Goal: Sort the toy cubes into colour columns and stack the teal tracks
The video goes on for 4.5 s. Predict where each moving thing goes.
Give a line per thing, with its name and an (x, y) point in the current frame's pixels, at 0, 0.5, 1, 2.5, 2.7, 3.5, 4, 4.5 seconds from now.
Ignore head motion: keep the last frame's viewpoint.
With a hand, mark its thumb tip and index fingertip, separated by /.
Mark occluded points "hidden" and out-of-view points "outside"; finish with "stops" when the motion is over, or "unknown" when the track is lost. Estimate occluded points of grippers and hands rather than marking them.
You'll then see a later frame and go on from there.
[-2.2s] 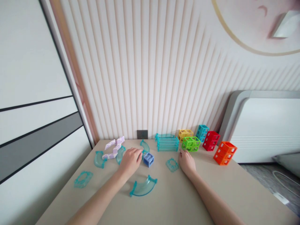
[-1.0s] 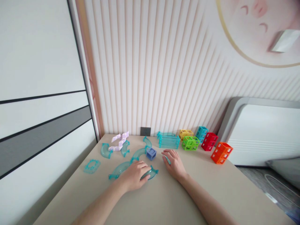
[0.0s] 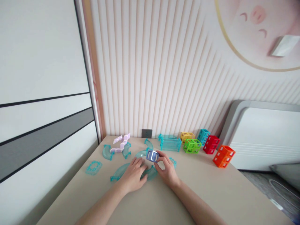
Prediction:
blue toy cube: (152, 156) (150, 161) (150, 165) (239, 181) stops
teal square plate: (173, 162) (173, 162) (173, 162) (173, 162) (172, 163) (170, 163) (166, 157) (159, 162)
teal square plate: (94, 167) (94, 167) (94, 167) (94, 167) (94, 167) (95, 166) (127, 150) (154, 164)
left hand: (145, 174)/(148, 169) (145, 164)/(148, 159) (142, 166)/(148, 159) (151, 175)/(153, 168) (152, 177)/(153, 167) (95, 165)/(92, 163) (126, 154)/(127, 144) (154, 169)/(159, 159)
right hand: (157, 162)/(156, 161) (154, 168)/(153, 157) (152, 173)/(151, 159) (181, 161)/(180, 155) (163, 154)/(162, 151) (169, 165)/(168, 154) (165, 161)/(165, 147) (159, 168)/(158, 153)

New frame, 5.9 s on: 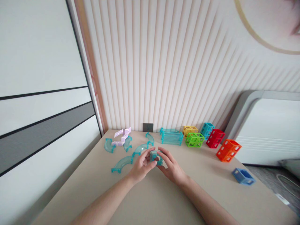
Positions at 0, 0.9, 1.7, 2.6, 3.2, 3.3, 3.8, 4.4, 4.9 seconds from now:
teal square plate: (157, 159) (157, 160) (155, 163) (156, 163) (156, 162) (156, 160) (155, 164) (194, 156) (201, 160)
teal square plate: (153, 157) (153, 159) (153, 163) (154, 163) (155, 161) (155, 160) (153, 163) (194, 156) (201, 160)
left hand: (156, 162)/(155, 149) (156, 165)/(157, 152) (159, 169)/(157, 152) (159, 169)/(158, 162) (156, 163)/(159, 159) (157, 161)/(159, 159) (159, 164)/(160, 161) (155, 159)/(157, 155) (155, 161)/(158, 161)
right hand: (159, 163)/(157, 152) (159, 164)/(156, 154) (161, 165)/(156, 159) (161, 164)/(157, 155) (157, 168)/(157, 153) (157, 166)/(156, 151) (156, 167)/(152, 157) (192, 159)/(191, 143) (196, 159)/(196, 149)

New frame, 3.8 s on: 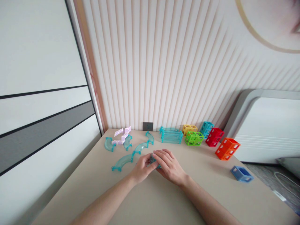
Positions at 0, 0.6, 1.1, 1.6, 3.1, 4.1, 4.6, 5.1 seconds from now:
teal square plate: (155, 162) (194, 154) (200, 158) stops
teal square plate: (153, 161) (194, 154) (200, 158) stops
curved teal track: hidden (150, 164) (150, 164) (150, 164) (152, 155) stops
curved teal track: (123, 161) (123, 161) (123, 161) hidden (134, 155) (134, 166) stops
left hand: (159, 162)/(160, 159) (155, 157)/(157, 153) (155, 159)/(158, 159) (142, 156)/(144, 156) (133, 156)/(138, 153) (140, 168)/(145, 155) (139, 168)/(145, 159) (139, 167)/(142, 165)
right hand: (156, 165)/(152, 155) (191, 157)/(191, 142) (195, 157)/(195, 147) (199, 157)/(195, 149) (158, 159)/(156, 160) (161, 153)/(156, 155) stops

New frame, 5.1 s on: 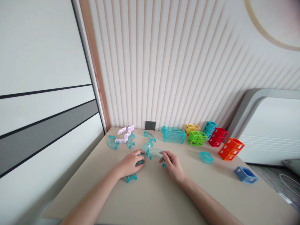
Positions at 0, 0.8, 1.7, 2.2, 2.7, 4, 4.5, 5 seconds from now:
curved teal track: (157, 153) (162, 147) (159, 153) (150, 164) (147, 176) (159, 155) stops
curved teal track: (137, 166) (146, 170) (145, 157) (144, 165) (141, 179) (155, 156) stops
left hand: (142, 165)/(145, 164) (146, 160)/(143, 159) (142, 148)/(139, 146) (146, 149)/(144, 150) (152, 159)/(149, 147) (150, 160)/(152, 155) (147, 154)/(149, 153) (149, 156)/(152, 159)
right hand: (163, 153)/(159, 155) (169, 148)/(164, 150) (167, 151)/(161, 151) (157, 160)/(150, 156) (150, 167)/(145, 174) (164, 152)/(161, 156) (169, 148)/(166, 151) (167, 150)/(164, 154)

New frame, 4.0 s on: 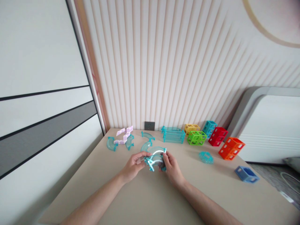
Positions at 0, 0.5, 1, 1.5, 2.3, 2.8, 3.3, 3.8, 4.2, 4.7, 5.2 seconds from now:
curved teal track: (158, 156) (160, 157) (158, 157) (157, 155) (156, 154) (155, 156) (154, 156) (155, 159) stops
left hand: (149, 162)/(151, 156) (146, 155)/(148, 154) (148, 157)/(151, 160) (147, 155)/(147, 160) (149, 155)/(147, 161) (151, 161)/(148, 157) (147, 163)/(146, 153) (146, 167)/(148, 155) stops
right hand: (163, 152)/(160, 157) (168, 149)/(165, 151) (166, 150)/(163, 155) (160, 159)/(160, 153) (162, 158)/(161, 149) (160, 160)/(159, 151) (158, 164)/(159, 150) (158, 162)/(159, 154) (157, 163)/(158, 156) (157, 165)/(159, 157) (157, 166)/(161, 162)

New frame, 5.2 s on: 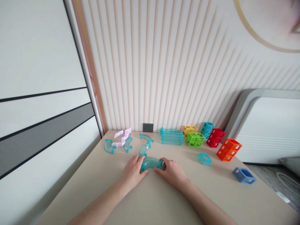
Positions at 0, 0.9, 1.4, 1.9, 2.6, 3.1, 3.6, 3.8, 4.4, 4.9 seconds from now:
curved teal track: (152, 162) (152, 162) (152, 162) (157, 160) (175, 151) stops
curved teal track: (152, 164) (152, 164) (152, 163) (157, 161) (175, 152) stops
curved teal track: (144, 149) (144, 149) (144, 149) (144, 149) (144, 149) (145, 148) (145, 151) (142, 154) (139, 155) (142, 157)
left hand: (146, 169)/(145, 158) (144, 167)/(144, 156) (143, 166)/(143, 156) (148, 165)/(147, 153) (168, 155)/(163, 143) (140, 157)/(143, 155) (132, 157)/(140, 156) (129, 155)/(136, 155) (127, 155)/(133, 157) (128, 157)/(134, 158)
right hand: (156, 168)/(160, 164) (157, 168)/(163, 167) (157, 167)/(162, 166) (163, 166)/(166, 165) (180, 156)/(182, 154) (180, 156)/(181, 146) (170, 164)/(165, 163) (168, 168)/(162, 168) (152, 161)/(147, 150) (153, 162)/(147, 152)

